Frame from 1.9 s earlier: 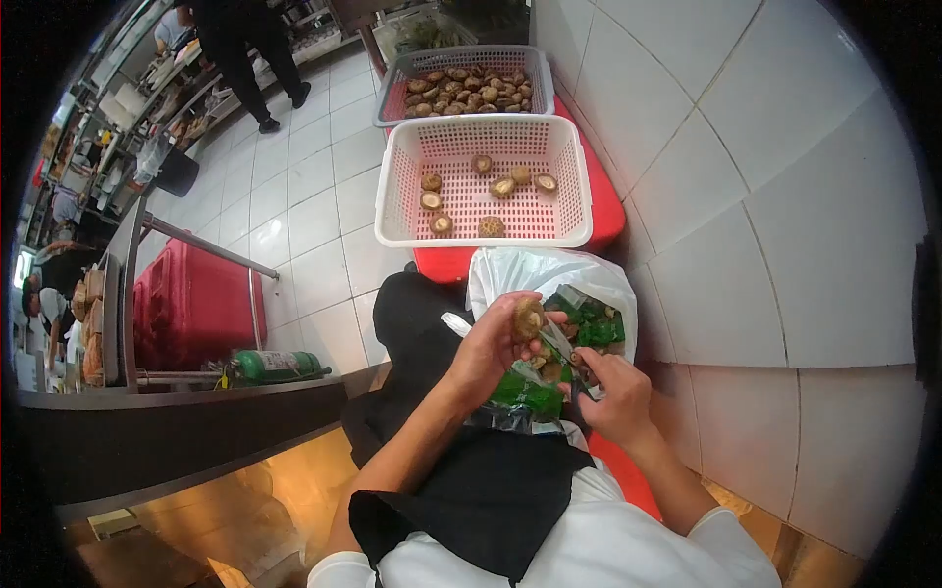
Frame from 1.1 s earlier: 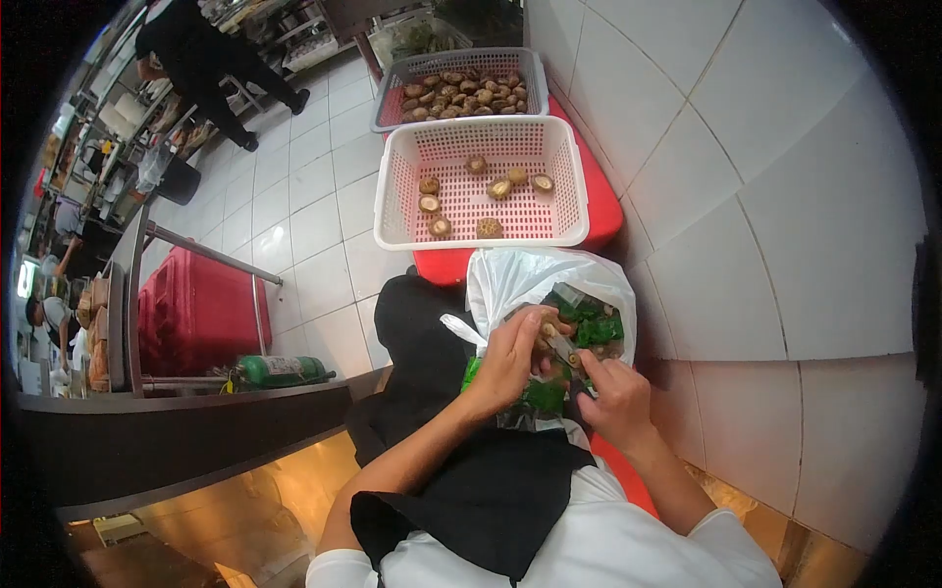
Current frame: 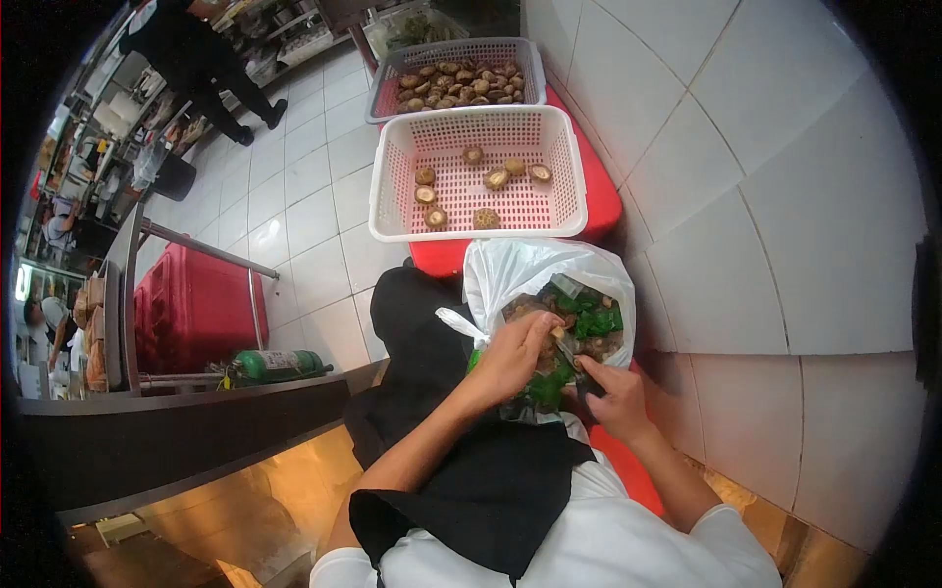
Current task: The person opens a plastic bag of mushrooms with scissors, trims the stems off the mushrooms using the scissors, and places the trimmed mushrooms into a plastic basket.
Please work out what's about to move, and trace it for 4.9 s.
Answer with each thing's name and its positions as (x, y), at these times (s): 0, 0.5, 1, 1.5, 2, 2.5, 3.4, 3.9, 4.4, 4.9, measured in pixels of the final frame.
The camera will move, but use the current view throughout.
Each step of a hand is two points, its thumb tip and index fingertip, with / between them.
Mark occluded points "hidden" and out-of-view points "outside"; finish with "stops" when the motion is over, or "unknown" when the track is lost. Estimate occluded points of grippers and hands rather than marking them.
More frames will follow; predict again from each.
black-handled scissors: (575, 362) (593, 361) (589, 354) (591, 349) (587, 343) (592, 343) (588, 338) (582, 333) (578, 337) (570, 353)
brown shiitake mushroom: (555, 331) (546, 341) (449, 181) (413, 160) stops
brown shiitake mushroom: hidden hidden hidden hidden hidden hidden hidden hidden (514, 350) (514, 307)
green and clear mushroom packet: (533, 388) (533, 388) (533, 388) (524, 368) (528, 364) (531, 363) (524, 365) (524, 365) (525, 382) (527, 389)
left hand: (549, 314)/(560, 320) (537, 313)/(559, 324) (495, 263)/(496, 261) (538, 368)/(536, 362) (546, 370)/(539, 373) (545, 369)/(540, 372) (545, 375)/(545, 360) (546, 381)/(537, 356) (524, 369)/(525, 335) (505, 311)/(510, 282)
right hand: (579, 390)/(580, 356) (577, 382)/(578, 362) (573, 375)/(576, 355) (572, 367)/(577, 344) (572, 354)/(582, 347) (577, 352)/(583, 345) (575, 343)/(576, 338) (558, 352)/(570, 331) (557, 356)/(569, 336) (565, 388)/(577, 352)

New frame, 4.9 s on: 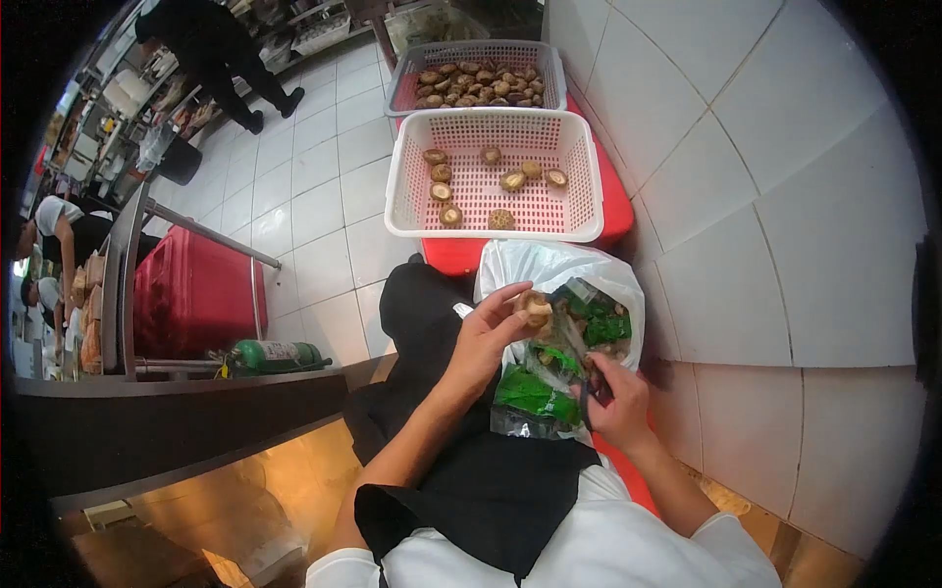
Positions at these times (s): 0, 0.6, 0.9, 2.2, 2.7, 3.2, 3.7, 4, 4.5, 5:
brown shiitake mushroom: (534, 309) (555, 317) (550, 319) (478, 206) (424, 164) stops
brown shiitake mushroom: hidden hidden hidden hidden hidden hidden (513, 321) (535, 305) (549, 313) (566, 333)
green and clear mushroom packet: (537, 390) (537, 390) (537, 390) (537, 390) (558, 381) (539, 355) (538, 381) stops
left hand: (525, 312)/(530, 284) (538, 311)/(554, 295) (532, 311)/(551, 299) (473, 230)/(470, 220) (557, 382)/(554, 376) (530, 345)/(528, 340) (512, 342)/(515, 304) (531, 320)/(537, 285) (546, 299)/(559, 299) (573, 318)/(576, 321)
right hand: (577, 391)/(591, 356) (576, 384)/(586, 347) (577, 382)/(583, 346) (581, 380)/(583, 360) (582, 366)/(592, 347) (570, 361)/(579, 348) (560, 381)/(575, 358) (583, 384)/(601, 353) (609, 374)/(610, 337) (604, 391)/(602, 353)

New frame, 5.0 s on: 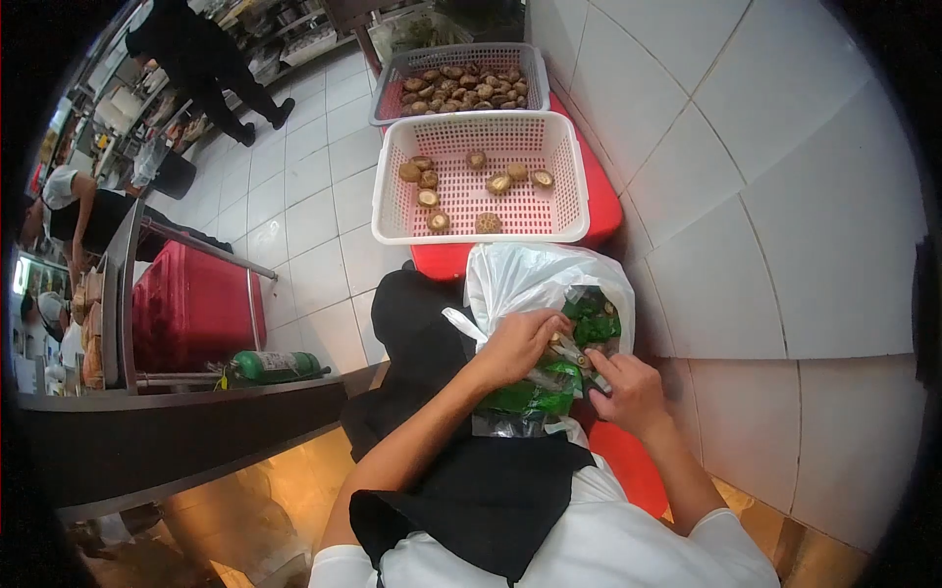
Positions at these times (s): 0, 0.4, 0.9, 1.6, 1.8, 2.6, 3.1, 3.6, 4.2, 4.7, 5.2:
brown shiitake mushroom: (555, 334) (545, 345) (502, 274) (414, 228) stops
brown shiitake mushroom: hidden hidden hidden hidden hidden (538, 307) (549, 306) (547, 317) (545, 331) stops
green and clear mushroom packet: (530, 390) (530, 390) (530, 390) (541, 380) (536, 358) (534, 384) stops
left hand: (559, 319)/(564, 321) (552, 323)/(556, 333) (496, 257)/(507, 257) (537, 382)/(541, 378) (534, 352)/(536, 349) (528, 301)/(536, 288) (543, 311)/(545, 288) (542, 323)/(550, 308) (547, 323)/(556, 316) (544, 323)/(546, 310) (551, 343)/(553, 315)
right hand: (595, 391)/(591, 353) (587, 393)/(586, 359) (587, 382)/(599, 360) (575, 376)/(586, 355) (571, 374)/(584, 353) (573, 391)/(579, 361) (574, 383)/(587, 349) (577, 383)/(585, 349) (584, 384)/(587, 348) (582, 392)/(583, 358) (590, 400)/(596, 369)

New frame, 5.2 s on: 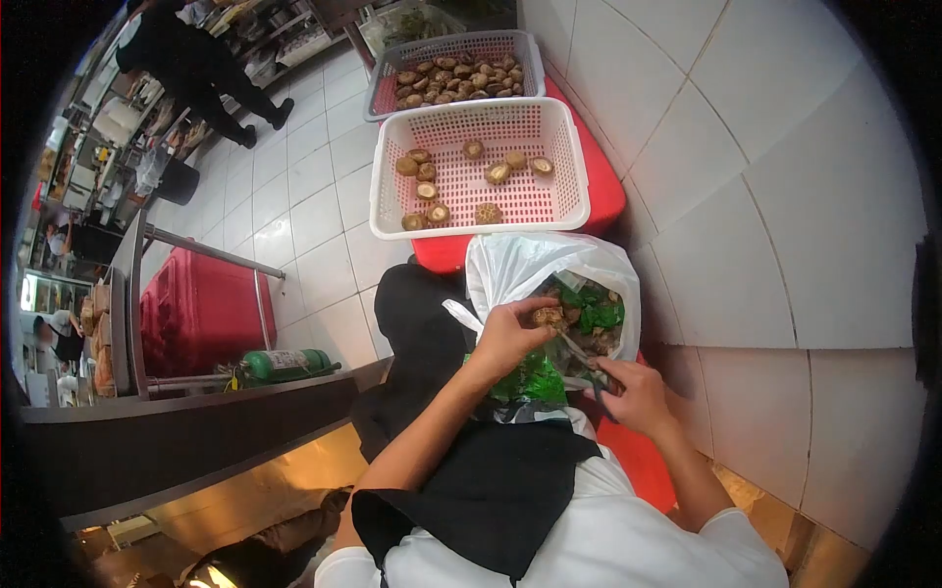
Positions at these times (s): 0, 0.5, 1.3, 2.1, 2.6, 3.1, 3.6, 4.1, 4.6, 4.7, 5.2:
black-handled scissors: (583, 357) (604, 360) (603, 353) (608, 362) (599, 353) (592, 334) (582, 325) (576, 330) (591, 330) (592, 333) (550, 358)
brown shiitake mushroom: (548, 318) (556, 326) (562, 321) (490, 220) (451, 177) stops
green and clear mushroom packet: (527, 379) (527, 379) (527, 379) (527, 379) (533, 381) (540, 349) (537, 349) (529, 348) (537, 352) (535, 355) (508, 380)
left hand: (553, 334)/(555, 305) (559, 340)/(560, 308) (557, 331)/(568, 297) (490, 229)/(479, 213) (532, 366)/(533, 363) (547, 333)/(547, 321) (548, 336)/(543, 324) (536, 337)/(538, 326) (532, 342)/(541, 317) (524, 350)/(534, 329) (475, 300)/(507, 294)
right hand: (595, 392)/(600, 360) (603, 380)/(595, 366) (600, 371)/(598, 363) (597, 375)/(598, 356) (586, 369)/(586, 349) (576, 342)/(582, 332) (573, 347)/(581, 325) (560, 344)/(575, 326) (576, 345)/(587, 323) (580, 350)/(592, 325) (560, 384)/(563, 353)

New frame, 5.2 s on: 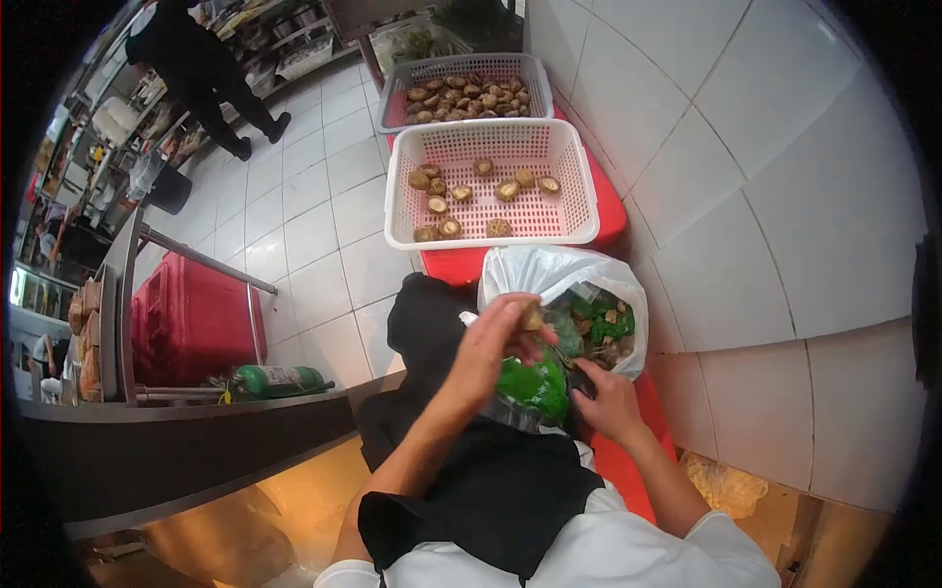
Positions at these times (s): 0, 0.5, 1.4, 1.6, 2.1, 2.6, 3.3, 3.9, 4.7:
black-handled scissors: (568, 365) (608, 363) (595, 371) (605, 375) (600, 373) (589, 344) (605, 344) (584, 369) (559, 309)
brown shiitake mushroom: (528, 316) (574, 323) (558, 339) (562, 339) (475, 216) (442, 199) stops
green and clear mushroom packet: (530, 382) (530, 382) (530, 382) (530, 382) (530, 382) (554, 373) (572, 370) (566, 360) (561, 299)
left hand: (511, 302)/(538, 298) (567, 297)/(581, 334) (562, 307)/(571, 346) (563, 308)/(572, 342) (489, 245)/(478, 241) (535, 371)/(548, 364) (570, 388)/(569, 382) (532, 320)/(523, 282) (567, 344)/(572, 335)
right hand: (579, 390)/(581, 360) (611, 388)/(622, 354) (594, 397)/(603, 364) (595, 398)/(607, 370) (590, 393)/(599, 369) (576, 366)/(597, 341) (589, 363)/(613, 331) (571, 382)/(585, 350) (538, 307)/(546, 285)

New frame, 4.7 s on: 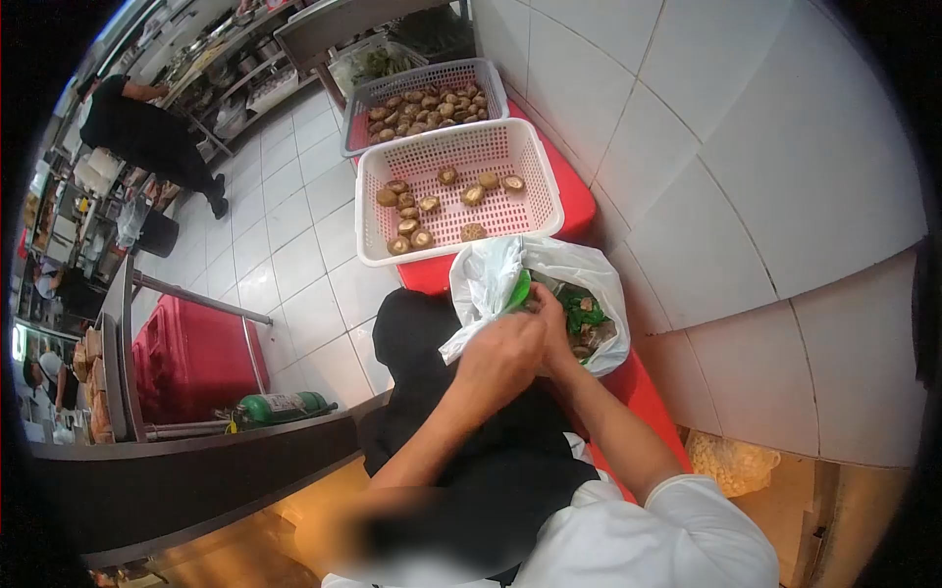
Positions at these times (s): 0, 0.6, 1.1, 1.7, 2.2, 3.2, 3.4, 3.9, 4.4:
black-handled scissors: (533, 304) (596, 323) (598, 328) (608, 319) (606, 321) (635, 316) (599, 376) (564, 345) (568, 343)
green and clear mushroom packet: (520, 294) (555, 296) (540, 302) stops
green and clear mushroom packet: hidden hidden (576, 368) (576, 368) (576, 368) (565, 343) stops
left hand: (534, 338)/(538, 328) (557, 329)/(546, 300) (552, 364)/(555, 338) (558, 396)/(545, 387) (542, 356)/(535, 353) (557, 329)/(547, 325) (549, 318)/(538, 328) (538, 355)/(544, 346) (532, 362)/(544, 349)
right hand: (512, 306)/(518, 283) (599, 353)/(609, 320) (607, 353)/(608, 328) (600, 337)/(609, 313) (596, 338)/(607, 316) (625, 327)/(621, 315) (628, 386)/(583, 388) (594, 351)/(548, 362) (595, 351)/(561, 363)

